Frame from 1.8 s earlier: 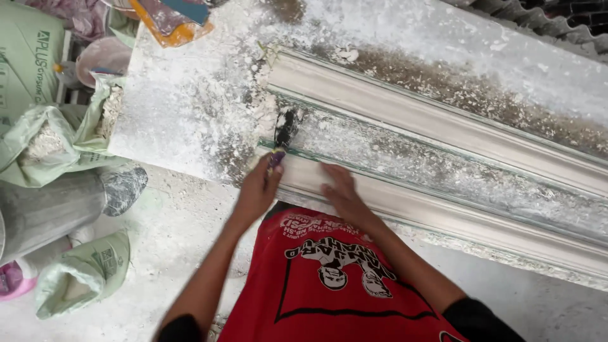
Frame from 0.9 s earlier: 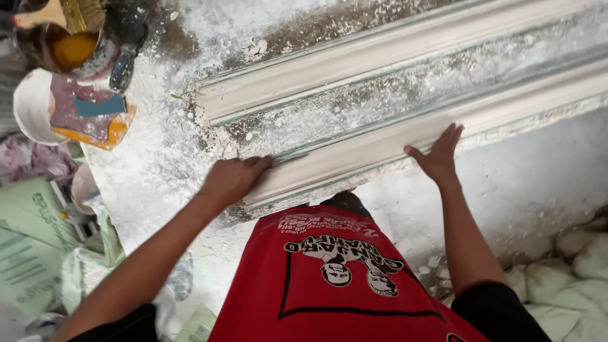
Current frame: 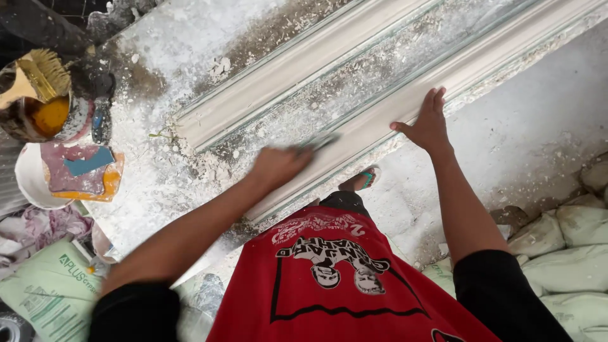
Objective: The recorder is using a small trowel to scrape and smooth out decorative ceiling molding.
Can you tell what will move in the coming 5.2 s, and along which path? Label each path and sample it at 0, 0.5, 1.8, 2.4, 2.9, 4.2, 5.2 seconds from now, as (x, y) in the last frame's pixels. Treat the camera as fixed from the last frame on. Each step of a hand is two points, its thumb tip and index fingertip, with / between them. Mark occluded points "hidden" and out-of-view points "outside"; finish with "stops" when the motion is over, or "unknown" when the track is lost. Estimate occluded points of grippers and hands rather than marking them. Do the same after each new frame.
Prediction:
small metal trowel with purple handle: (313, 145) (290, 165) (341, 143) (374, 120) (463, 84) (454, 95) (555, 58)
left hand: (298, 158)/(312, 145) (260, 182)/(285, 163) (318, 167)/(328, 147) (352, 140)/(365, 120) (444, 100)/(441, 99) (431, 111)/(451, 96) (540, 64)/(534, 67)
right hand: (390, 127)/(437, 90) (395, 128)/(441, 91) (403, 131)/(449, 95) (404, 157)/(411, 128) (481, 100)/(530, 73) (487, 100)/(542, 75) (492, 156)/(492, 125)

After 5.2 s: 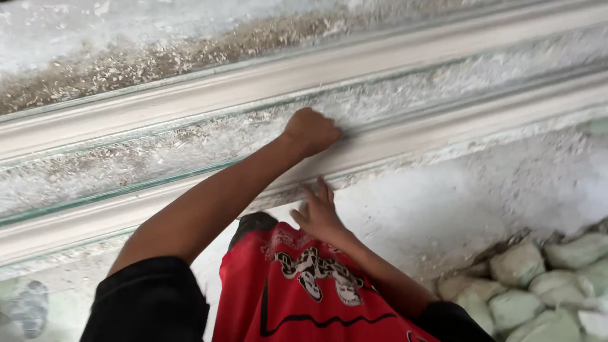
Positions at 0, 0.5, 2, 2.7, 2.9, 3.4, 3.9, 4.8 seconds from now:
small metal trowel with purple handle: (341, 135) (268, 145) (401, 131) (319, 136) (412, 116) (386, 133) (498, 119) (489, 137)
left hand: (326, 138)/(326, 139) (255, 156)/(256, 145) (373, 140)/(378, 139) (312, 149)/(301, 139) (401, 125)/(392, 123) (380, 144)/(375, 135) (480, 126)/(480, 119) (457, 148)/(482, 138)
right hand: (292, 214)/(303, 184) (392, 148)/(442, 128) (404, 153)/(459, 140) (490, 133)/(543, 118) (491, 133)/(542, 116) (499, 138)/(545, 125) (500, 145)/(544, 132) (511, 147)/(555, 137)

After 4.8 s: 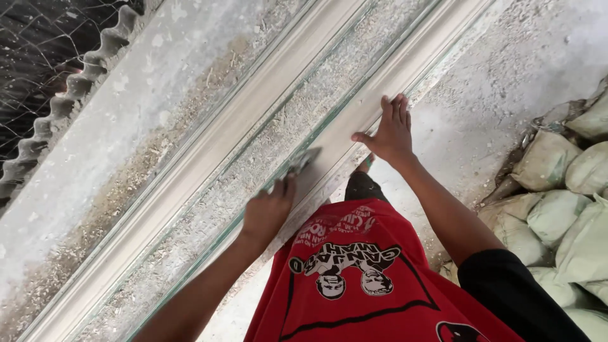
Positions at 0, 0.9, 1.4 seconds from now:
small metal trowel with purple handle: (300, 164) (266, 181) (369, 69)
left hand: (279, 194)/(291, 173) (264, 198)/(257, 188) (359, 87)/(357, 66)
right hand: (351, 138)/(388, 97) (426, 36)/outside (403, 65)/(432, 12)

